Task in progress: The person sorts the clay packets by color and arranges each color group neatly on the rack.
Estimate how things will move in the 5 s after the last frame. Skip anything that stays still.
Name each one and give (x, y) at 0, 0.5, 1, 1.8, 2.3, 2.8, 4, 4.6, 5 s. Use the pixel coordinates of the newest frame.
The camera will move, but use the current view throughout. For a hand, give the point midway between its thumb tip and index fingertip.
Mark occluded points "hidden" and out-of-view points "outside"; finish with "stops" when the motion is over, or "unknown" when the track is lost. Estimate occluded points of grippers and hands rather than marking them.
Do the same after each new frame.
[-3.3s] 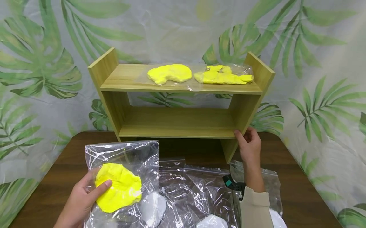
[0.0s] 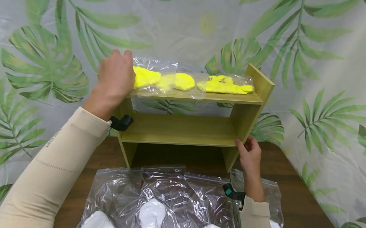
white clay in clear bag: (102, 218) (102, 218) (102, 218) (102, 218) (102, 218) (102, 218) (98, 216) (100, 210) (97, 208)
left hand: (131, 66) (132, 67) (116, 82) (88, 141) (84, 173) (90, 194) (93, 208) (92, 203) (91, 199)

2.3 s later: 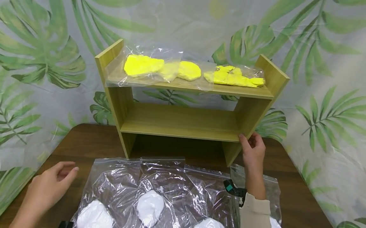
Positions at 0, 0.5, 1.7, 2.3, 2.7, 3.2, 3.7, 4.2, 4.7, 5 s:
white clay in clear bag: (99, 211) (99, 211) (95, 209) (97, 203) (95, 201) (95, 201) (95, 200) (96, 197) (104, 193) (110, 190)
left hand: (81, 164) (87, 185) (90, 199) (90, 194) (88, 190) (95, 196) (94, 194) (94, 194) (102, 184) (112, 180)

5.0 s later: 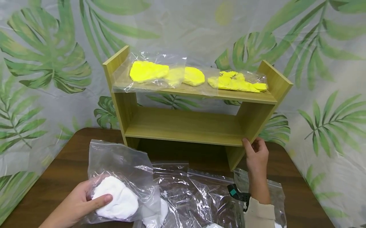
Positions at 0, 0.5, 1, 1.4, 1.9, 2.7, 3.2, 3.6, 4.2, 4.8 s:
white clay in clear bag: (117, 194) (136, 188) (155, 162) (160, 146) (158, 140) (154, 135) (158, 129) (158, 127) (152, 126) (151, 122)
left hand: (117, 184) (137, 178) (159, 155) (163, 140) (157, 140) (149, 133) (152, 128) (152, 124) (145, 128) (143, 126)

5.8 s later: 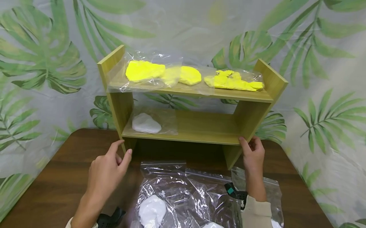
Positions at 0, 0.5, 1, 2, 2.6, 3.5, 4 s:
white clay in clear bag: (154, 209) (154, 209) (154, 209) (154, 207) (150, 193) (150, 182) (148, 179)
left hand: (131, 145) (141, 168) (142, 194) (144, 195) (142, 178) (144, 180) (145, 177)

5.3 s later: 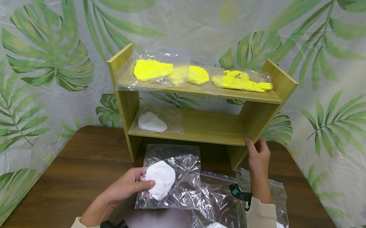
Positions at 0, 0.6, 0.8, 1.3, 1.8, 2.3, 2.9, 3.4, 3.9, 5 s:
white clay in clear bag: (163, 179) (167, 188) (167, 188) (169, 182) (173, 155) (178, 129) (181, 116) (180, 119) stops
left hand: (158, 180) (161, 187) (161, 187) (164, 182) (168, 157) (174, 131) (179, 117) (177, 115) (174, 113) (169, 123)

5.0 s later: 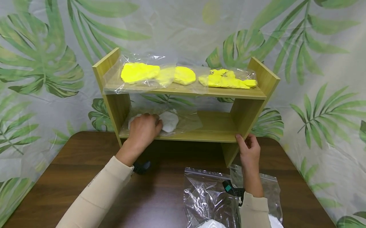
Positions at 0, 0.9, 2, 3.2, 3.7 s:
left hand: (160, 124) (148, 120) (164, 179) (183, 211) (188, 215)

